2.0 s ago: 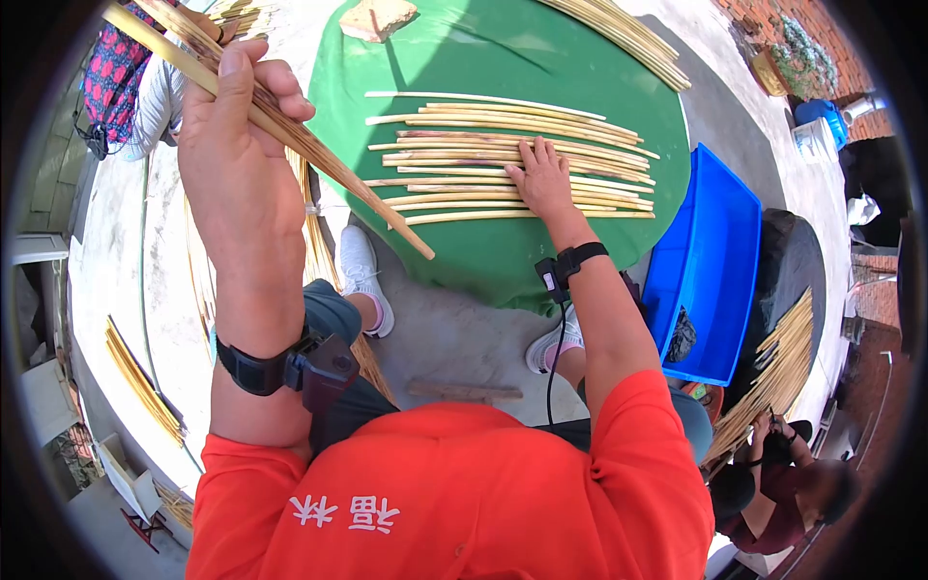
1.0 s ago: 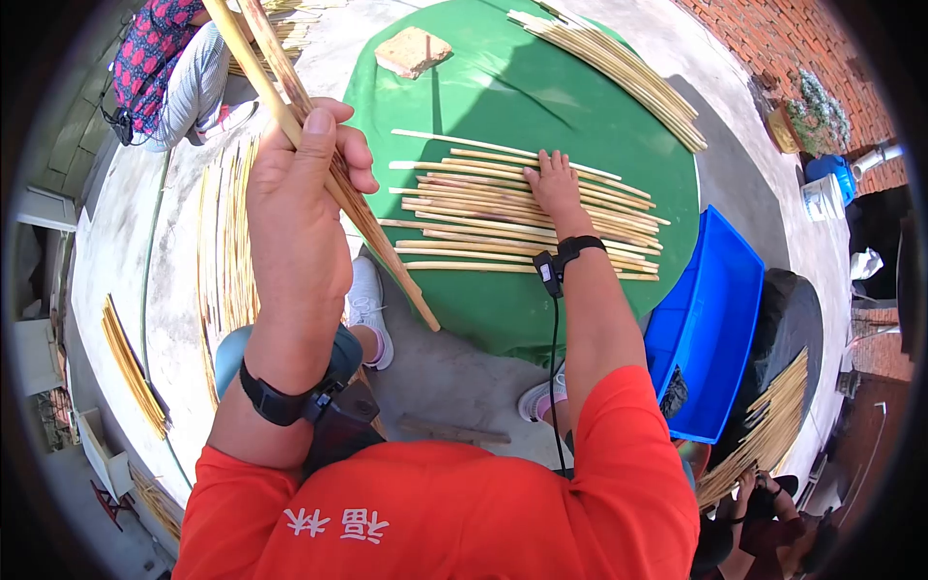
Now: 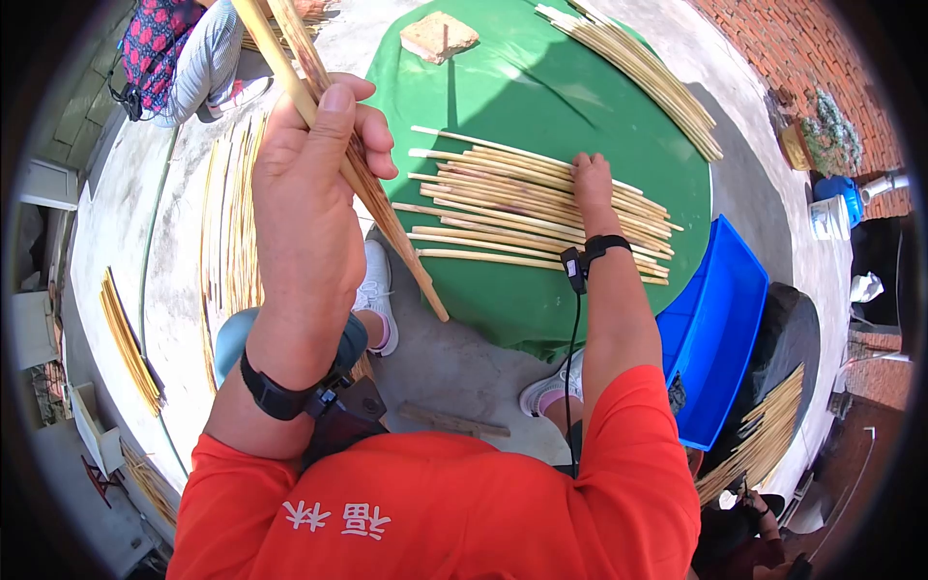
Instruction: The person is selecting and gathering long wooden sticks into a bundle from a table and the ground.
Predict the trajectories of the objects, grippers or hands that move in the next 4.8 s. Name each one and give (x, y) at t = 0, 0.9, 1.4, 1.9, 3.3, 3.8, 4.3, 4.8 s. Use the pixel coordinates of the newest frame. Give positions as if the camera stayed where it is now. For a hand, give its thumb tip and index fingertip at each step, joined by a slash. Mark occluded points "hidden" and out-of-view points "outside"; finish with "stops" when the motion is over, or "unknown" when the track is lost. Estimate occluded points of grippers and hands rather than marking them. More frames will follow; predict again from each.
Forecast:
bundle of long wooden sticks: (336, 138) (417, 148) (410, 146) (389, 134) (367, 128) (408, 144) (614, 181) (696, 264)
thin pale wooden stick: (529, 154) (611, 187) (622, 188) (644, 153) (653, 303) (553, 260) hidden hidden
left hand: (334, 84)/(371, 86) (434, 78)/(462, 91) (425, 87)/(453, 102) (406, 93)/(436, 104) (371, 59)/(405, 65) (430, 82)/(458, 88) (609, 216)/(575, 209) (682, 306)/(659, 305)
right hand: (574, 165)/(575, 157) (590, 227)/(579, 233) (611, 218)/(610, 209) (626, 184)/(634, 176) (616, 274)/(608, 278) (505, 263)/(487, 278) (532, 288)/(536, 272) (597, 353)/(588, 330)

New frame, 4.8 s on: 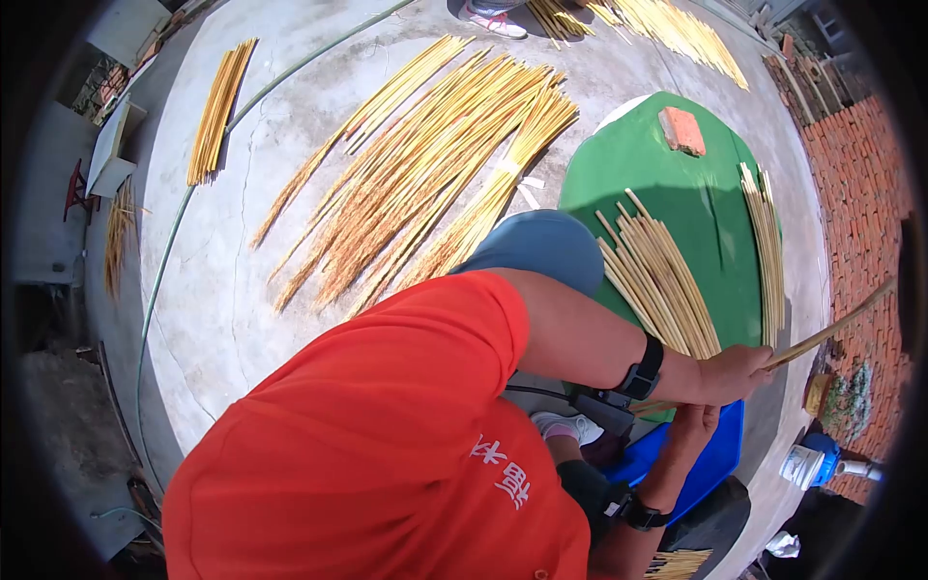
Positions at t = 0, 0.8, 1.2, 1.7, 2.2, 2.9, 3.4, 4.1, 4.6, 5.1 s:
bundle of long wooden sticks: (783, 358) (769, 239) (731, 318) (663, 342) (668, 341) (705, 309) (669, 293) (835, 335) (841, 324) (806, 315)
left hand: (767, 376)/(755, 371) (811, 217)/(800, 221) (724, 317)/(718, 296) (651, 314)/(659, 307) (661, 329)/(667, 323) (698, 294)/(693, 285) (672, 313)/(638, 276) (835, 368)/(833, 357) (841, 353)/(839, 341) (803, 342)/(794, 329)
right hand: (701, 387)/(698, 373) (672, 524)/(681, 513) (653, 525)/(667, 510) (649, 519)/(648, 498) (672, 497)/(668, 482) (653, 499)/(652, 494) (639, 569)/(627, 573) outside outside outside

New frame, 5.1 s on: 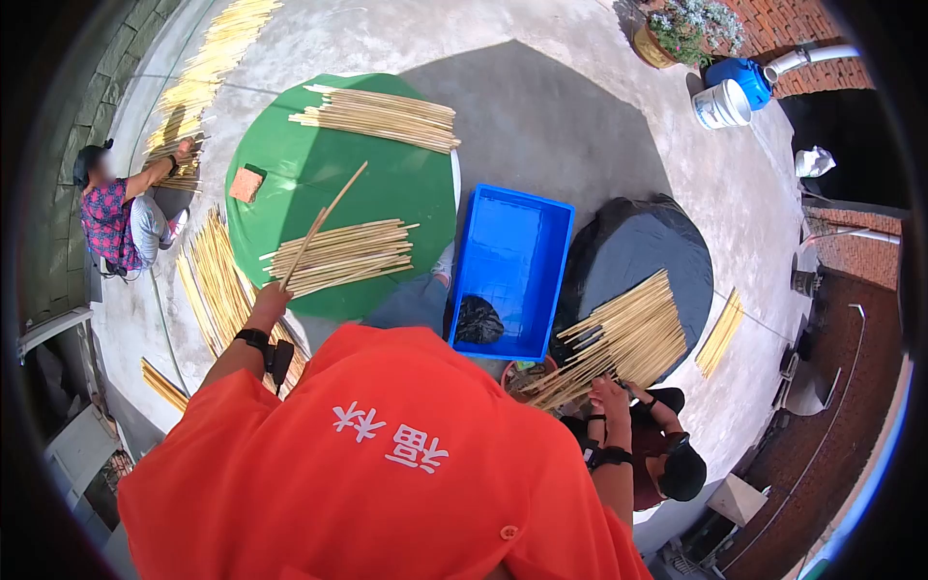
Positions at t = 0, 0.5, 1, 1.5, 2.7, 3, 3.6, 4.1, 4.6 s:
bundle of long wooden sticks: (313, 232) (244, 225) (306, 197) (335, 177) outside outside outside outside outside
left hand: (292, 289)/(284, 292) (247, 283)/(239, 291) (316, 255)/(310, 265) (368, 233)/(355, 249) outside outside outside outside outside
right hand: (598, 377)/(593, 379) (696, 148)/(686, 156) (687, 233)/(682, 244) (699, 139)/(700, 148) outside outside outside outside outside

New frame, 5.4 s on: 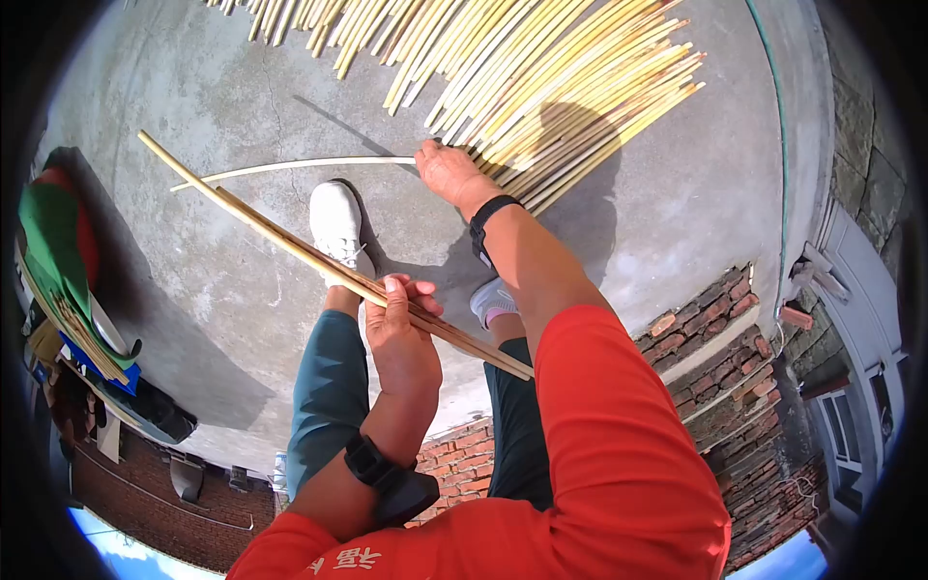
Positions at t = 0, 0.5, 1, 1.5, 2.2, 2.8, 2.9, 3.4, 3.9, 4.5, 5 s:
bundle of long wooden sticks: (336, 270) (384, 210) (435, 201) (449, 208) (433, 193) (423, 168) (417, 183) (405, 197) (400, 218) (373, 196) (388, 212)
long pale wooden stick: (297, 162) (672, 146) (669, 163) (674, 164) (674, 164) (674, 164) (674, 164) (632, 152) (631, 158) (580, 144) (636, 172)
yellow wooden stick: hidden hidden hidden hidden (587, 140) (427, 150) (419, 124) (403, 136) (385, 148) (369, 123) (376, 145)
left hand: (389, 276)/(406, 279) (458, 267)/(470, 266) (479, 251)/(488, 251) (489, 249)/(497, 251) (486, 252)/(492, 248) (475, 230)/(482, 221) (452, 216)/(456, 220) (456, 223)/(456, 230) (471, 230)/(472, 225) (467, 229)/(469, 221) (464, 234)/(469, 226)
right hand: (425, 159)/(426, 155) (566, 201)/(568, 205) (564, 178)/(584, 170) (564, 161)/(584, 140) (590, 141)/(588, 152) (474, 184)/(466, 183) (535, 127)/(523, 126) (598, 166)/(601, 174) (616, 166)/(616, 163) (569, 159)/(556, 149) (592, 194)/(588, 193)

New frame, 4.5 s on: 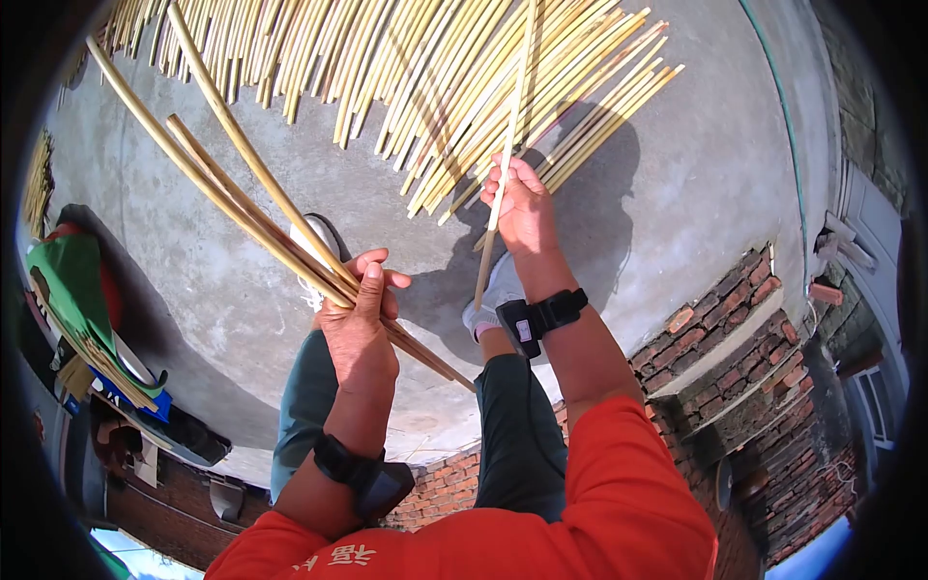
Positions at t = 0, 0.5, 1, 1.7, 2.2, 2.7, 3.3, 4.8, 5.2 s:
bundle of long wooden sticks: (283, 244) (297, 256) (300, 255) (281, 240) (274, 252) (280, 242) (273, 234) (256, 242) (241, 236)
long pale wooden stick: (509, 145) (597, 160) stops
yellow wooden stick: (268, 181) (276, 199) (276, 192) (266, 183) (244, 208) hidden hidden hidden hidden
thick pale wooden stick: hidden hidden (573, 156) (394, 163) (271, 212) (279, 206) hidden hidden hidden
light wooden stick: hidden hidden hidden hidden hidden (523, 124) (524, 112) (262, 193) hidden
left hand: (375, 260)/(381, 251) (373, 265)/(381, 256) (377, 266)/(385, 257) (362, 261)/(368, 243) (341, 264)/(351, 264) (347, 264)/(359, 270) (340, 266)/(363, 287) (324, 266)/(336, 281) (317, 264)/(332, 279)
right hand: (509, 163)/(494, 154) (572, 192)/(568, 191) (561, 157)/(567, 159) (426, 240)/(431, 229) (486, 155)/(503, 121) (510, 153)/(517, 131) (515, 100)/(515, 103) (485, 137)/(488, 99) (536, 75)/(540, 77)

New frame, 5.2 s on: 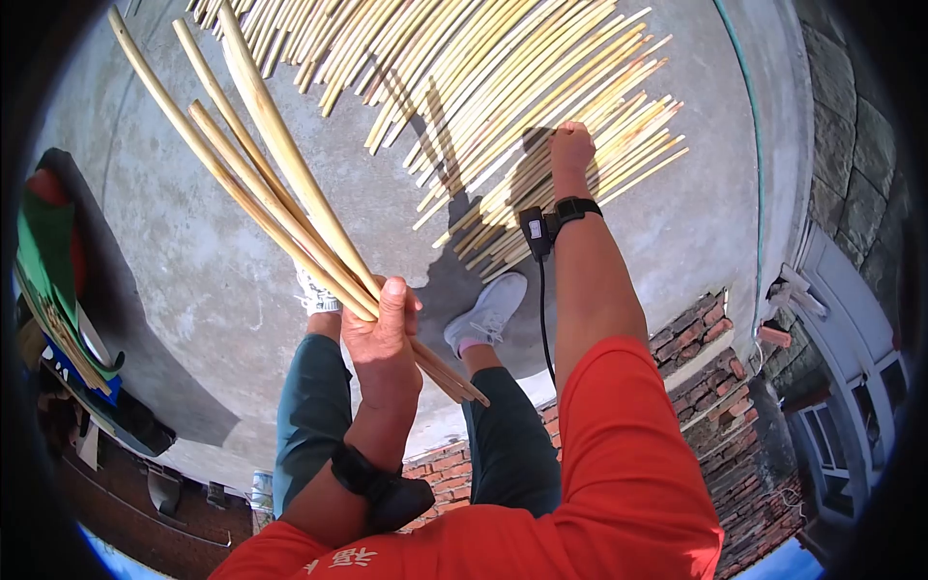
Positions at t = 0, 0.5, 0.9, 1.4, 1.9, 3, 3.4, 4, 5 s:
bundle of long wooden sticks: (302, 232) (298, 223) (289, 217) (286, 220) (351, 230) (340, 239) (320, 233) (308, 235) (264, 246)
tan wooden stick: hidden hidden (543, 112) (536, 110) (392, 220) hidden hidden hidden hidden
slender cream wooden stick: hidden hidden hidden hidden hidden hidden (554, 141) (560, 135) (518, 106)
left hand: (392, 277)/(397, 292) (391, 273)/(397, 288) (379, 267)/(386, 282) (375, 268)/(383, 283) (411, 274)/(406, 247) (425, 286)/(417, 288) (413, 281)/(401, 285) (406, 283)/(392, 283) (353, 266)/(354, 272)
right hand: (558, 122)/(561, 124) (547, 120)/(549, 129) (526, 98)/(533, 108) (527, 101)/(533, 113) (436, 328)/(447, 311) (525, 161)/(537, 141) (550, 127)/(549, 131) (529, 131)/(533, 136) (495, 129)/(504, 101)

